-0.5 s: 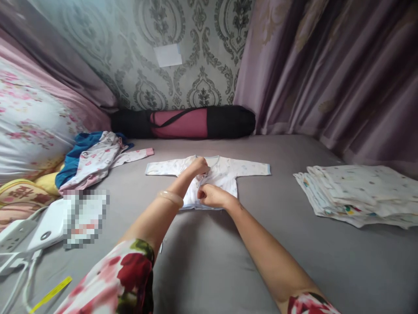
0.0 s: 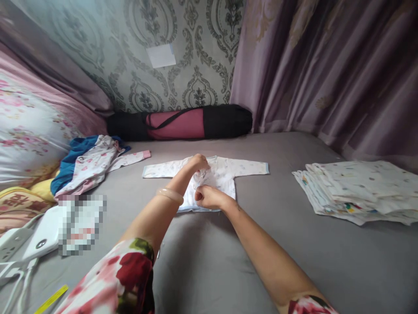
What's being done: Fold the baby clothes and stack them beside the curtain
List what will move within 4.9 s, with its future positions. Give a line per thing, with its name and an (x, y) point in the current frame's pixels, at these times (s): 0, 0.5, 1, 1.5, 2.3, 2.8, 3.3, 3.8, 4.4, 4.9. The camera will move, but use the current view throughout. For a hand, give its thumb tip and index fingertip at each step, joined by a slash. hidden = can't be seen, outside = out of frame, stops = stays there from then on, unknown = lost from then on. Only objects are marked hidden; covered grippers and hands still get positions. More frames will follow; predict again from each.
white baby shirt with blue trim: (209, 181) (208, 180) (208, 180) (208, 178) (207, 180) (201, 185) stops
left hand: (207, 169)/(207, 168) (204, 172)/(205, 169) (207, 168)/(204, 169) (211, 168)/(209, 169) (203, 169)/(200, 162) (170, 210)/(168, 202) (173, 208)/(175, 195) (170, 209)/(176, 205) (170, 210)/(178, 208) (192, 207)/(191, 210)
right hand: (201, 204)/(197, 203) (201, 204)/(197, 202) (200, 204)/(196, 203) (200, 189)/(197, 192) (184, 200)/(191, 188) (233, 205)/(232, 196) (235, 207)/(232, 195) (241, 208)/(234, 199) (242, 211)/(236, 213) (245, 189)/(242, 193)

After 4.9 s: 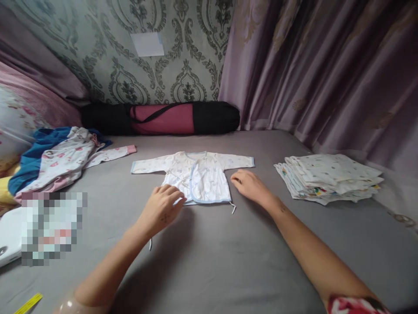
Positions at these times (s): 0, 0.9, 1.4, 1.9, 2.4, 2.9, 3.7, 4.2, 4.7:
white baby shirt with blue trim: (197, 177) (197, 177) (195, 177) (194, 176) (193, 175) (191, 178) (191, 178) (189, 174) (192, 175)
left hand: (185, 199)/(184, 202) (231, 200)/(231, 206) (240, 216)/(239, 220) (221, 191)/(220, 197) (195, 193)/(196, 192) (169, 182)/(170, 181) (159, 176)/(159, 186) (165, 184)/(162, 189) (163, 185)/(160, 190)
right hand: (234, 180)/(232, 184) (228, 167)/(226, 169) (204, 170)/(207, 161) unknown

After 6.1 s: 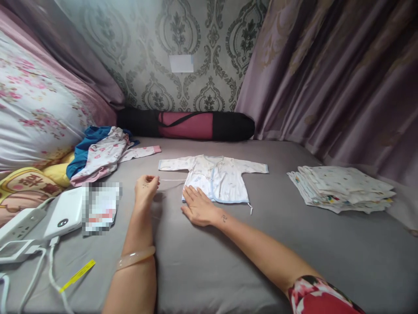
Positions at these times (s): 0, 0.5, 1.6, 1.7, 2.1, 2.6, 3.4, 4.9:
left hand: (159, 177)/(157, 179) (198, 171)/(197, 168) (205, 192)/(205, 192) (205, 192)/(205, 192) (204, 191)/(204, 193) (198, 190)/(204, 190) (196, 190)/(204, 188) (160, 154)/(160, 157)
right hand: (181, 208)/(182, 192) (179, 236)/(174, 226) (216, 187)/(214, 187) (217, 186)/(214, 186) (217, 180)/(215, 177) (210, 184)/(212, 178) (219, 162)/(222, 158) (191, 165)/(197, 157)

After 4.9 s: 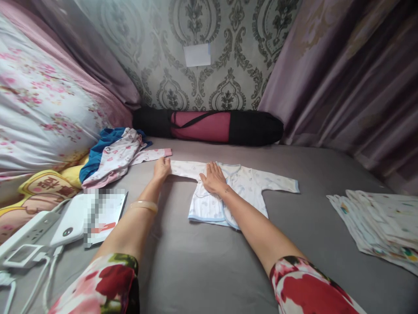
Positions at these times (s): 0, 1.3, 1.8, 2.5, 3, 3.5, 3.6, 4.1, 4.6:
left hand: (168, 159)/(169, 162) (232, 181)/(235, 177) (238, 199)/(236, 189) (237, 200)/(234, 188) (245, 184)/(240, 186) (256, 182)/(256, 174) (257, 183)/(254, 173) (261, 188)/(256, 175) (243, 172)/(238, 166)
right hand: (201, 174)/(209, 164) (226, 187)/(229, 173) (241, 207)/(240, 191) (288, 175)/(288, 171) (295, 183)/(296, 182) (296, 177)/(295, 176) (296, 174)/(295, 172) (279, 161)/(280, 160) (263, 161)/(262, 158)

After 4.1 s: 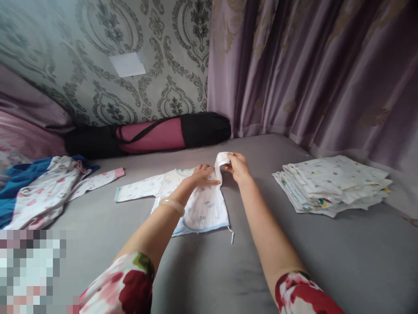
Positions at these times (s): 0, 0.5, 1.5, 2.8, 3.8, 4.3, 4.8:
left hand: (220, 183)/(216, 171) (198, 173)/(195, 168) (156, 212)/(157, 201) (158, 213)/(158, 202) (142, 201)/(144, 196) (125, 189)/(119, 189) (118, 174)/(117, 176)
right hand: (227, 154)/(227, 154) (213, 158)/(213, 155) (196, 177)/(202, 167) (188, 177)/(198, 168) (174, 185)/(176, 174) (157, 187)/(161, 177) (155, 189)/(160, 177)

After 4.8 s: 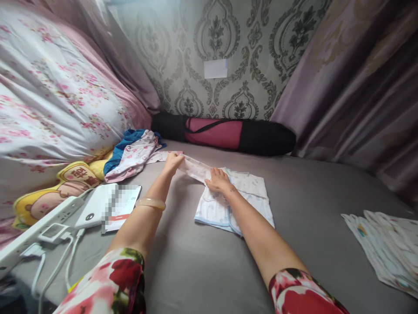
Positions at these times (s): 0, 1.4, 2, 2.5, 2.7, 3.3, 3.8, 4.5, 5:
left hand: (185, 157)/(183, 158) (209, 188)/(209, 181) (208, 192)/(212, 182) (208, 192)/(215, 184) (209, 193)/(214, 185) (210, 191)/(210, 182) (209, 194)/(208, 182) (207, 193)/(211, 181) (211, 195)/(216, 184)
right hand: (206, 180)/(211, 171) (237, 178)/(241, 174) (245, 180)/(247, 174) (225, 182)/(226, 173) (226, 184)/(226, 176) (211, 179)/(212, 171) (208, 178)/(211, 171) (214, 179)/(218, 169) (225, 181)/(229, 172)

